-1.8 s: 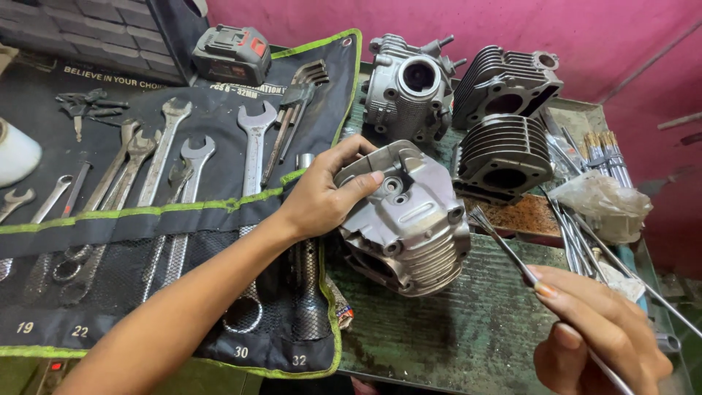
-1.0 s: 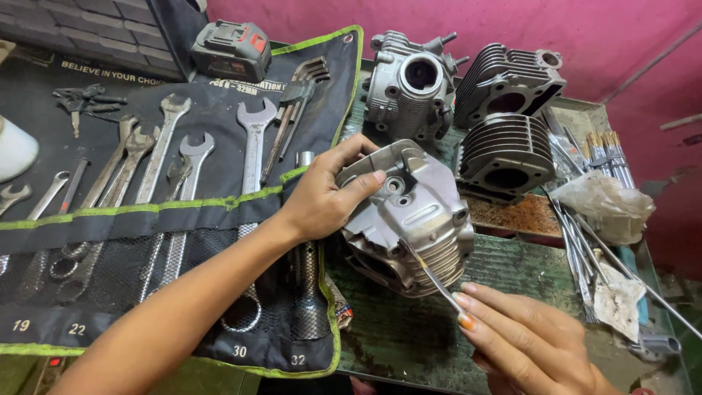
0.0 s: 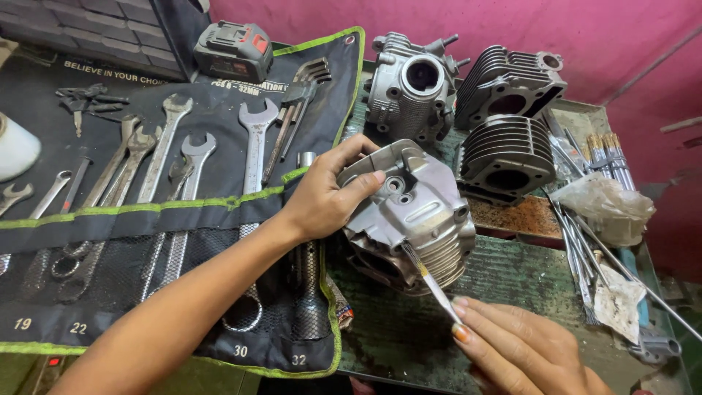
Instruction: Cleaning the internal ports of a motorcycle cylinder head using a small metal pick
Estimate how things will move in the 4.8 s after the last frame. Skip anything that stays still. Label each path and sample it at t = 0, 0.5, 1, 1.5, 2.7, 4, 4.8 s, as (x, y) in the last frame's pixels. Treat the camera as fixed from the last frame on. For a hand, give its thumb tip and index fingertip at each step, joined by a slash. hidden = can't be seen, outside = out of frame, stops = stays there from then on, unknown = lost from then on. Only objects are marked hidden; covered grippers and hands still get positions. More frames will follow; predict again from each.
thin silver-handled brush: (458, 324) (466, 323) (461, 318) (470, 319) (504, 318) (531, 310) (480, 328)
right hand: (471, 372)/(464, 332) (486, 376)/(471, 328) (483, 367)/(463, 322) (492, 372)/(470, 321) (528, 362)/(508, 318) (556, 348)/(538, 308) (502, 380)/(482, 328)

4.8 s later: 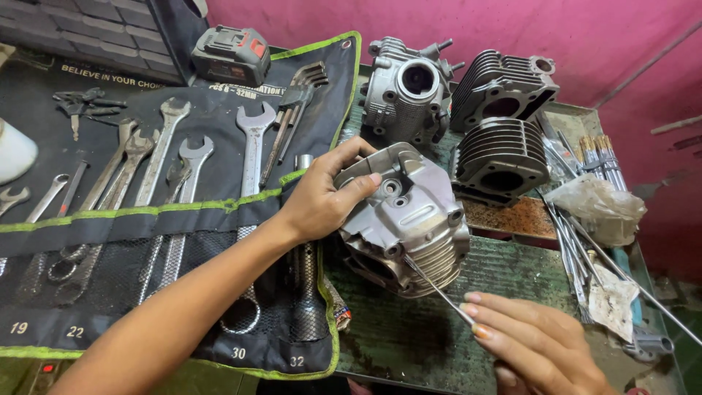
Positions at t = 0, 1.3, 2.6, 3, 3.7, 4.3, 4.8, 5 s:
thin silver-handled brush: (476, 327) (510, 321) (515, 316) (479, 336) (496, 323) (484, 335) (479, 331) (526, 317)
right hand: (498, 378)/(478, 327) (532, 346)/(509, 314) (538, 344)/(521, 311) (497, 386)/(483, 332) (521, 357)/(499, 318) (505, 376)/(486, 333) (501, 378)/(486, 331) (552, 336)/(534, 309)

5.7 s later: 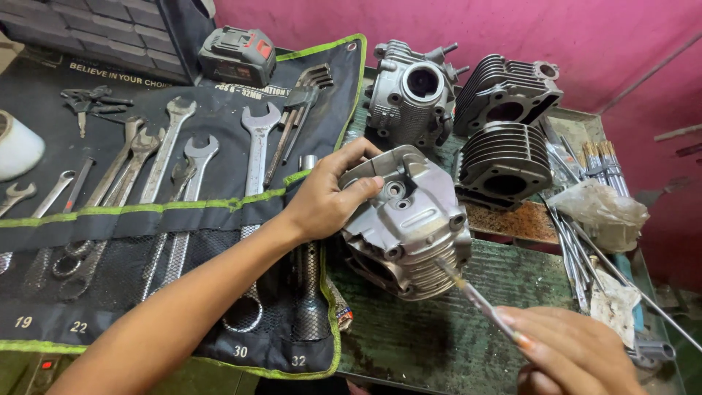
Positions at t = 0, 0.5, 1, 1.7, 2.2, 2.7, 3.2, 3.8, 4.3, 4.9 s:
thin silver-handled brush: (516, 338) (503, 336) (515, 318) (472, 335) (489, 336) (503, 336) (519, 317) (506, 320) (523, 311) (505, 314)
right hand: (529, 384)/(518, 334) (523, 386)/(508, 331) (540, 350)/(522, 316) (484, 382)/(480, 334) (505, 383)/(494, 332) (519, 382)/(509, 335) (542, 341)/(526, 313) (526, 350)/(507, 318) (541, 329)/(529, 301) (531, 344)/(508, 312)

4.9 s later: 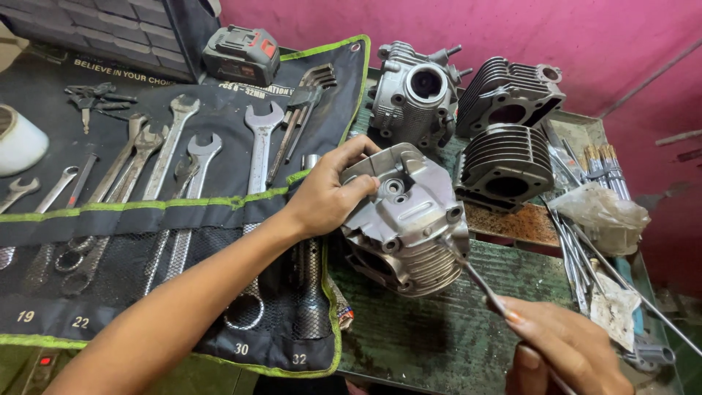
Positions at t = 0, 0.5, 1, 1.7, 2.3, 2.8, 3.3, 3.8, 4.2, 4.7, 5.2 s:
thin silver-handled brush: (508, 317) (481, 328) (500, 320) (482, 332) (466, 333) (514, 321) (516, 323) (481, 338) (523, 317) (482, 334) (494, 333)
right hand: (534, 347)/(512, 315) (504, 370)/(488, 327) (523, 350)/(505, 319) (499, 374)/(485, 329) (475, 380)/(471, 335) (530, 357)/(518, 316) (541, 342)/(526, 308) (493, 378)/(491, 327) (550, 333)/(530, 306) (495, 368)/(490, 324) (508, 375)/(501, 326)

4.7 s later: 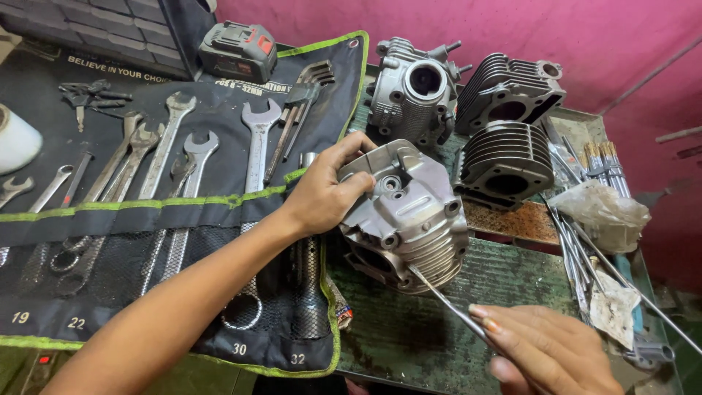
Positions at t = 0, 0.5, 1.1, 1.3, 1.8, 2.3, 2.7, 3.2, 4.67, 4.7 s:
thin silver-handled brush: (482, 332) (493, 331) (506, 321) (485, 327) (486, 326) (484, 326) (528, 302) (497, 320) (534, 307) (536, 311)
right hand: (494, 366)/(489, 323) (507, 373)/(501, 324) (535, 350)/(515, 320) (508, 359)/(491, 324) (509, 352)/(494, 322) (507, 358)/(492, 325) (550, 319)/(533, 297) (522, 346)/(500, 314) (558, 321)/(538, 303) (559, 324)/(537, 305)

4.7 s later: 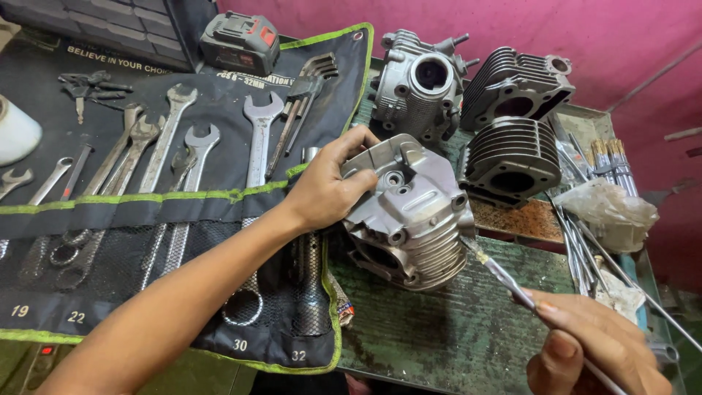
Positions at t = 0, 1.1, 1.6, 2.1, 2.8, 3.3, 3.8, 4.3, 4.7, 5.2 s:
thin silver-handled brush: (542, 313) (538, 312) (520, 326) (493, 336) (500, 331) (493, 334) (524, 341) (548, 317) (522, 327) (511, 330)
right hand: (565, 327)/(543, 306) (558, 326)/(544, 305) (551, 347)/(526, 316) (517, 367)/(497, 328) (524, 363)/(503, 324) (519, 366)/(497, 327) (540, 377)/(528, 333) (568, 328)/(554, 308) (551, 348)/(526, 317) (538, 361)/(517, 323)

